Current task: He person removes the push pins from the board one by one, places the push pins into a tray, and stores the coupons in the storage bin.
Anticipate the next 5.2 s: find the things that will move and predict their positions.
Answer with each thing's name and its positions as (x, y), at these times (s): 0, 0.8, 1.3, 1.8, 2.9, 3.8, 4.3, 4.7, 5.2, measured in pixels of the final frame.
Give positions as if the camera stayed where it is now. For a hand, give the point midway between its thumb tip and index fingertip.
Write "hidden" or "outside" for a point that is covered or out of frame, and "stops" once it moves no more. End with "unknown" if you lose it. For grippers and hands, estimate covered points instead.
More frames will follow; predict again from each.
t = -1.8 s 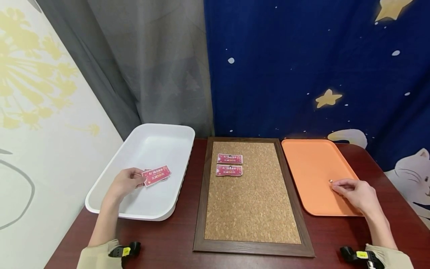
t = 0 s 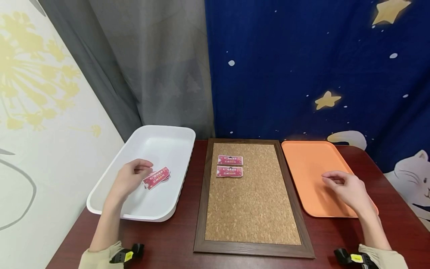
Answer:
left hand: (147, 169) (180, 169) (197, 168) (209, 165) (216, 166) (215, 168) stops
right hand: (320, 178) (294, 172) (277, 172) (259, 168) (232, 169) (229, 169) stops

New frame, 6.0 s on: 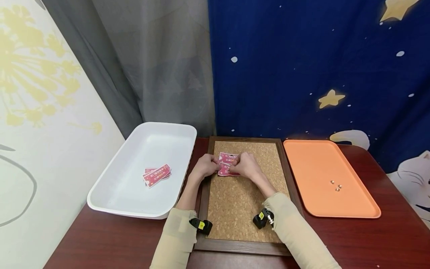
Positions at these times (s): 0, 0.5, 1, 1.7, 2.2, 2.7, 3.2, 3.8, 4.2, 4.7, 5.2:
pink coupon: (226, 170) (229, 170) (230, 169) (227, 169) (222, 166) (212, 165) (193, 162) (172, 168) (164, 171) (161, 174) (160, 176)
metal push pin: (230, 168) (232, 167) (237, 164) (253, 163) (270, 163) (290, 166) (312, 173) (332, 180) (333, 185) stops
left hand: (216, 168) (216, 168) (215, 168) (213, 164) (207, 163) (196, 161) (175, 161) (155, 167) (147, 169) (143, 173) (142, 177)
right hand: (229, 168) (231, 167) (234, 163) (251, 164) (267, 164) (288, 166) (310, 172) (330, 180) (331, 185) (331, 188) (332, 188)

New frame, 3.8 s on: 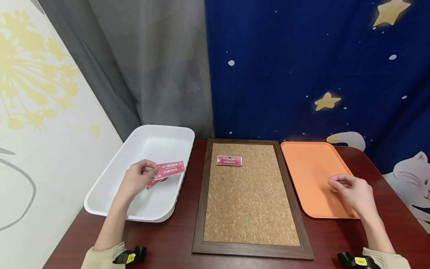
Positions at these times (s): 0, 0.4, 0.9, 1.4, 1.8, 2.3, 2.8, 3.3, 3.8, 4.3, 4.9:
pink coupon: (169, 169) (162, 172) (159, 175) (157, 178) stops
left hand: (153, 169) (145, 172) (141, 176) (139, 179) (137, 179) (137, 175) (149, 170) (169, 165) (188, 162) (204, 160) (212, 159)
right hand: (327, 181) (328, 186) (329, 189) (329, 189) (330, 186) (330, 184) (329, 178) (312, 171) (290, 166) (268, 165) (246, 161)

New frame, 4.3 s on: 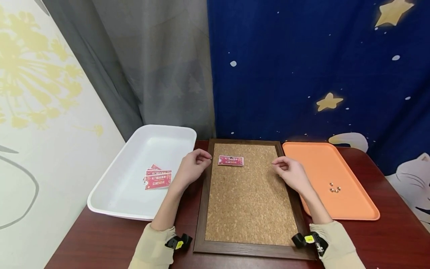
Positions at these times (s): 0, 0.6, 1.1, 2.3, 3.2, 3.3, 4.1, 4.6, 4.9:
left hand: (206, 160) (214, 159) (216, 158) (217, 159) (217, 160) (218, 160) stops
right hand: (270, 165) (248, 161) (234, 160) (230, 159) (228, 160) (228, 160) (230, 158) (233, 156) (235, 154)

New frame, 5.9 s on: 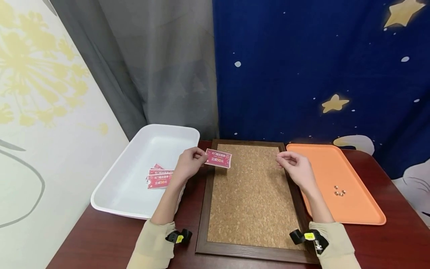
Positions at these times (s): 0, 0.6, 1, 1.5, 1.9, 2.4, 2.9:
pink coupon: (218, 158) (192, 160) (175, 163) (164, 169) (162, 172) (162, 175) (162, 177)
metal push pin: (277, 157) (308, 168) (331, 177) (353, 191) (351, 196) stops
left hand: (202, 157) (174, 162) (158, 165) (148, 171) (145, 174) (143, 179) (139, 178)
right hand: (273, 157) (304, 167) (330, 176) (352, 191) (352, 196) stops

